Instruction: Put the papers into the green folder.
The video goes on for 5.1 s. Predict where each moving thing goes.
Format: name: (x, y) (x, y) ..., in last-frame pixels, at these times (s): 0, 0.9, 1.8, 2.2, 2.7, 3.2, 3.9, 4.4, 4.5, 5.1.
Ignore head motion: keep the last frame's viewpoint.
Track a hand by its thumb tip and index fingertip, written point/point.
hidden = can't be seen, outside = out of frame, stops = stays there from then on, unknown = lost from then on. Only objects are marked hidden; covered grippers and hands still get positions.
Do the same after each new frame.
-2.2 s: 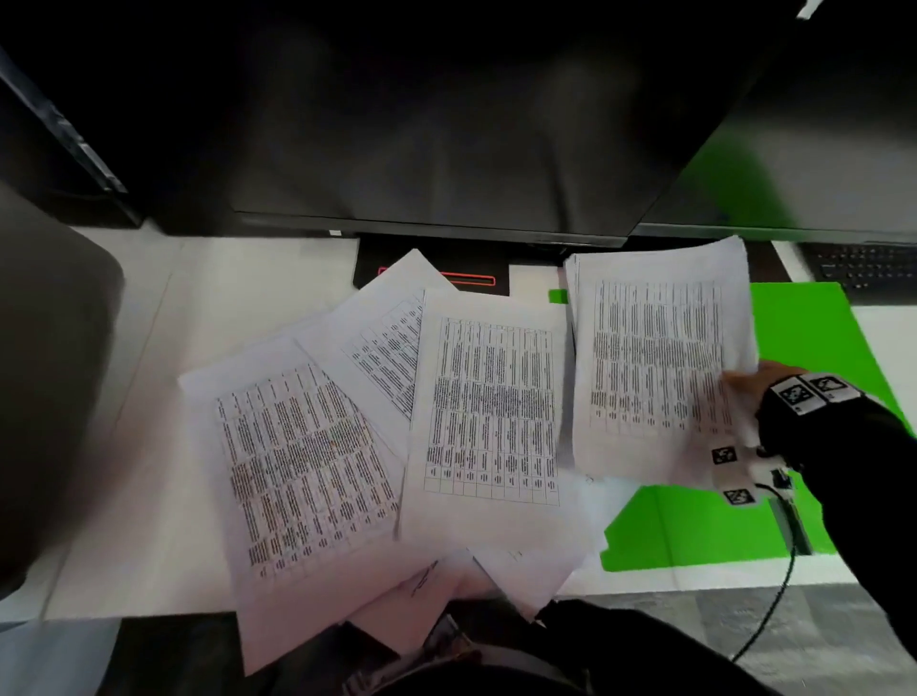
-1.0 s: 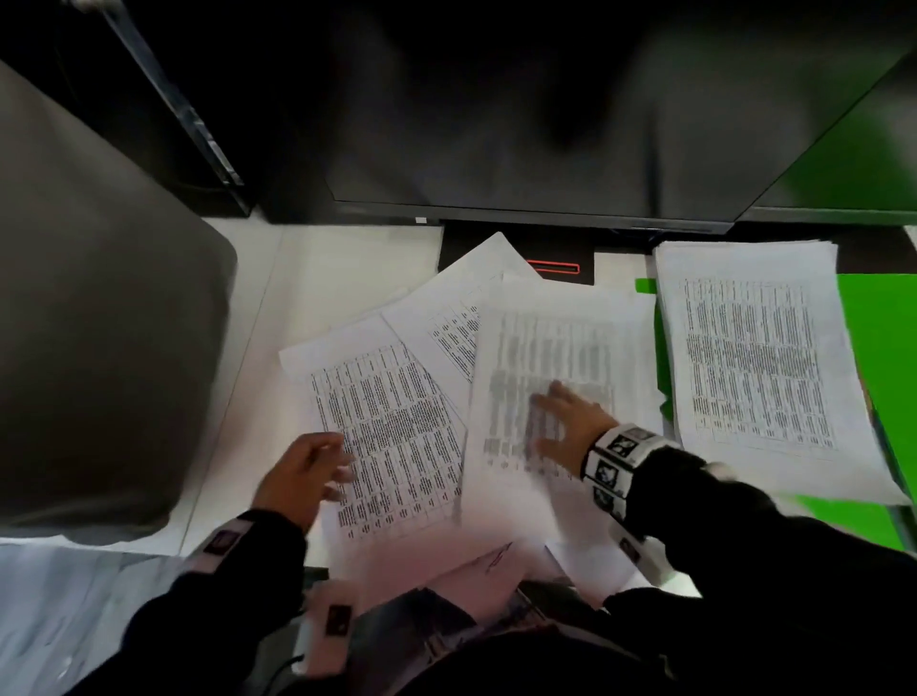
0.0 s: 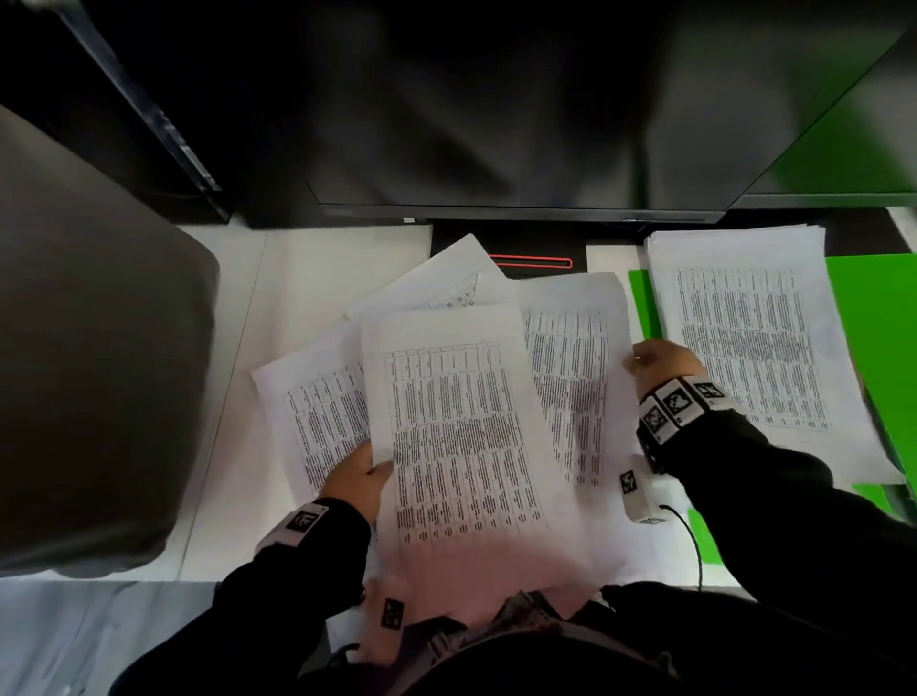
bunch of printed sheets: (461, 445) (414, 468) (391, 457) (379, 441) (417, 408) (439, 398) (399, 358) (346, 370) (339, 366) (452, 415)
printed sheet: (444, 280) (444, 280) (560, 319) (508, 368) (448, 389) (440, 398) hidden hidden hidden hidden
printed sheet: hidden (560, 559) (560, 559) (560, 559) (560, 559) (560, 559) (481, 533) (577, 336) (609, 312) (431, 443)
left hand: (390, 455)/(393, 444) (359, 459)/(345, 456) (322, 440)/(312, 441) (341, 422)/(314, 419) (321, 379)/(310, 376) (380, 380)/(357, 366) (327, 356)/(320, 347) (264, 364)/(258, 360) (263, 367)/(254, 362) (361, 410)/(356, 371)
right hand: (623, 360)/(626, 354) (550, 353)/(563, 329) (655, 323)/(645, 329) (618, 359)/(614, 382) (551, 369)/(549, 370) (521, 394)/(531, 395) (530, 465)/(525, 426) (671, 363)/(677, 364) (686, 355)/(688, 359) (525, 397)/(544, 407)

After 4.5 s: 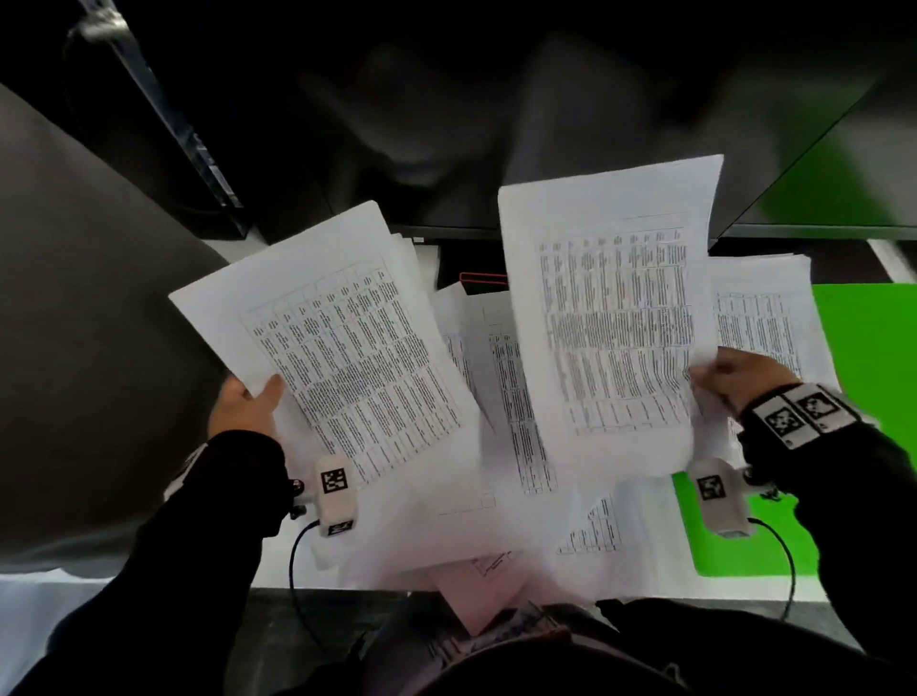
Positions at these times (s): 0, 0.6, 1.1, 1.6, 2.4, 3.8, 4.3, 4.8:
bunch of printed sheets: (348, 376) (457, 427) (514, 419) (553, 433) (553, 437) (478, 385) (540, 421) (559, 436)
printed sheet: (613, 323) (459, 428) hidden hidden hidden hidden hidden hidden
printed sheet: hidden hidden hidden hidden (351, 373) (351, 373) (351, 373) (435, 403)
left hand: (278, 374)/(268, 370) (371, 418)/(367, 380) (387, 405)/(403, 394) (371, 422)/(338, 429) (392, 432)/(372, 428) (415, 381)/(380, 357) (394, 427)/(365, 401) (410, 435)/(375, 432)
right hand: (683, 372)/(684, 376) (529, 408)/(546, 420) (569, 409)/(573, 404) (613, 423)/(631, 421) (612, 425)/(631, 424) (564, 396)/(560, 383) (607, 407)/(609, 395) (625, 431)/(633, 425)

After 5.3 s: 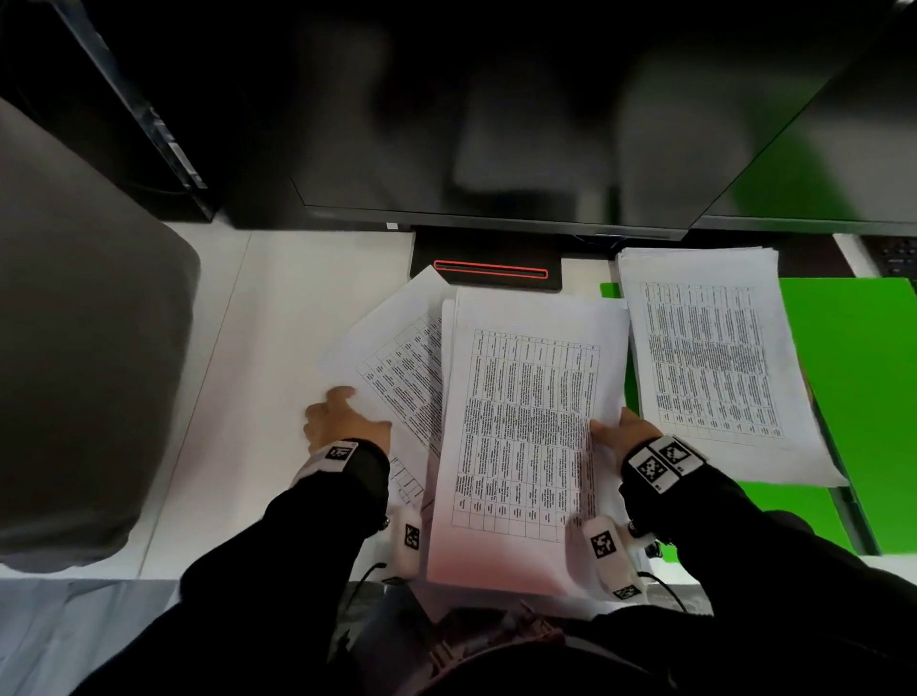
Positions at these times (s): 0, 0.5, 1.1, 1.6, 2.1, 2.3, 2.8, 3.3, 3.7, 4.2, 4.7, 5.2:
bunch of printed sheets: (527, 435) (522, 441) (558, 419) (550, 430) (545, 394) (531, 400) (514, 419) (462, 412) (446, 395) (459, 263) (463, 309) (569, 384)
printed sheet: (398, 373) (404, 356) (335, 463) hidden hidden hidden hidden hidden hidden hidden hidden hidden
few printed sheets: hidden hidden (450, 502) (430, 485) (421, 425) (417, 425) (392, 407) (359, 405) hidden hidden hidden hidden
left hand: (387, 423)/(356, 398) (399, 400)/(378, 409) (301, 374)/(285, 355) (427, 430)/(433, 424) (398, 375)/(377, 386) (408, 379)/(381, 387) (384, 397)/(355, 396) (387, 382)/(368, 359) (372, 355)/(349, 331) (374, 291)/(349, 259) (380, 301)/(362, 281) (507, 377)/(507, 374)
right hand: (590, 421)/(598, 417) (587, 423)/(591, 414) (602, 425)/(612, 415) (601, 426)/(606, 408) (600, 403)/(602, 391) (586, 403)/(586, 389) (578, 401)/(578, 394) (532, 387)/(547, 376) (522, 373)/(523, 356) (540, 315)/(553, 276) (554, 323)/(560, 325) (662, 387)/(659, 379)

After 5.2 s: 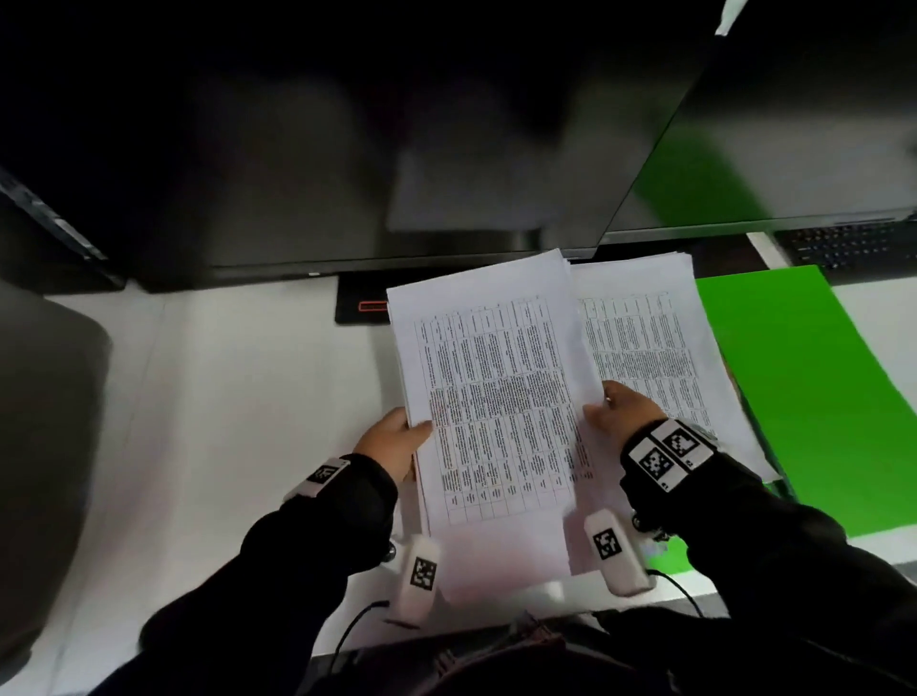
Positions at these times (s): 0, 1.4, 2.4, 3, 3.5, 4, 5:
thick stack of printed papers: (652, 359) (630, 398) (441, 252) (357, 312) (361, 330) (364, 346) (362, 331)
bunch of printed sheets: (497, 416) (638, 386) hidden hidden hidden hidden hidden
left hand: (433, 419)/(435, 414) (591, 389)/(569, 384) (338, 329)/(297, 283) (277, 349)/(208, 312) unknown
right hand: (588, 407)/(587, 399) (675, 374)/(698, 388) (517, 331)/(529, 289) (392, 345)/(441, 304) unknown

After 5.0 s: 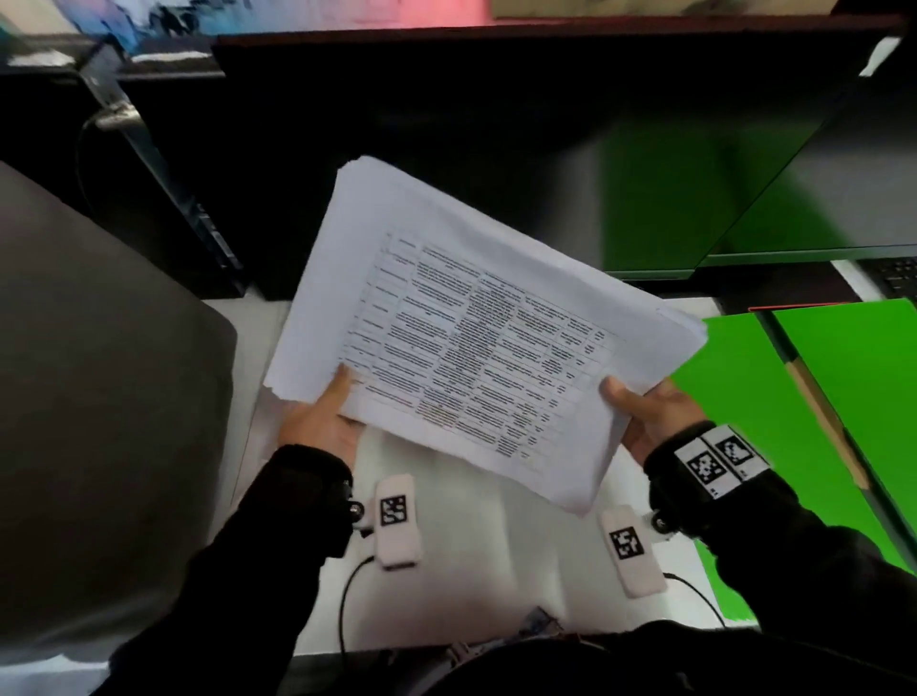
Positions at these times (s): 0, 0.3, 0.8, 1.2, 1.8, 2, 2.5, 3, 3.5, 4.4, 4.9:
green folder: (817, 431) (817, 431) (817, 431) (817, 431) (817, 431) (817, 431) (817, 431) (817, 431) (817, 431) (688, 460) (615, 463)
thick stack of printed papers: (480, 337) (471, 373) (473, 405) (484, 423) (474, 433) (457, 423) (537, 432) (746, 381) (882, 416) (879, 427) (783, 436)
left hand: (353, 370)/(351, 353) (347, 406)/(335, 370) (357, 439)/(350, 410) (365, 435)/(364, 379) (377, 415)/(362, 391) (393, 396)/(384, 363) (409, 345)/(354, 278) (573, 395)/(571, 365) (638, 417)/(641, 436) (594, 446)/(576, 446) (465, 457)/(465, 447)
right hand: (599, 383)/(598, 349) (599, 379)/(590, 360) (595, 425)/(577, 407) (583, 446)/(591, 405) (615, 388)/(596, 365) (526, 410)/(523, 355) (595, 398)/(588, 374) (727, 379)/(701, 356) (874, 440)/(872, 423) (868, 440)/(850, 431) (798, 438)/(790, 418)

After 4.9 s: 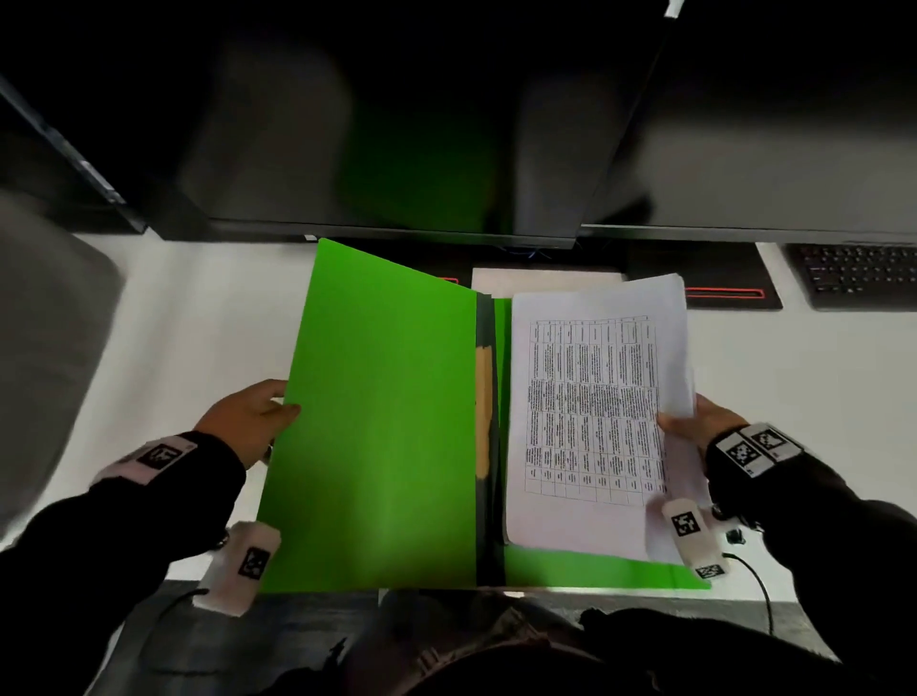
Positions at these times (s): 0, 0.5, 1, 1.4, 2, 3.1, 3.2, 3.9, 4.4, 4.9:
green folder: (480, 431) (458, 425) (461, 428) (465, 430) (549, 427) (564, 443) (568, 443) (670, 420) (736, 414) (732, 417)
thick stack of printed papers: (598, 413) (563, 414) (550, 413) (553, 413) (634, 422) hidden hidden hidden hidden hidden
left hand: (294, 408)/(301, 399) (301, 442)/(309, 377) (378, 446)/(385, 364) (421, 444)/(420, 356) (566, 391)/(583, 359) (476, 450)/(473, 419) (472, 447)/(470, 418) (584, 418)/(568, 376) (644, 429)/(645, 393) (511, 443)/(548, 433)
right hand: (658, 421)/(662, 401) (624, 413)/(637, 394) (605, 411)/(624, 397) (592, 405)/(621, 397) (642, 358)/(635, 367) (627, 414)/(646, 433) (631, 417)/(649, 421) (730, 406)/(749, 407) (795, 400)/(825, 409) (722, 450)/(735, 413)

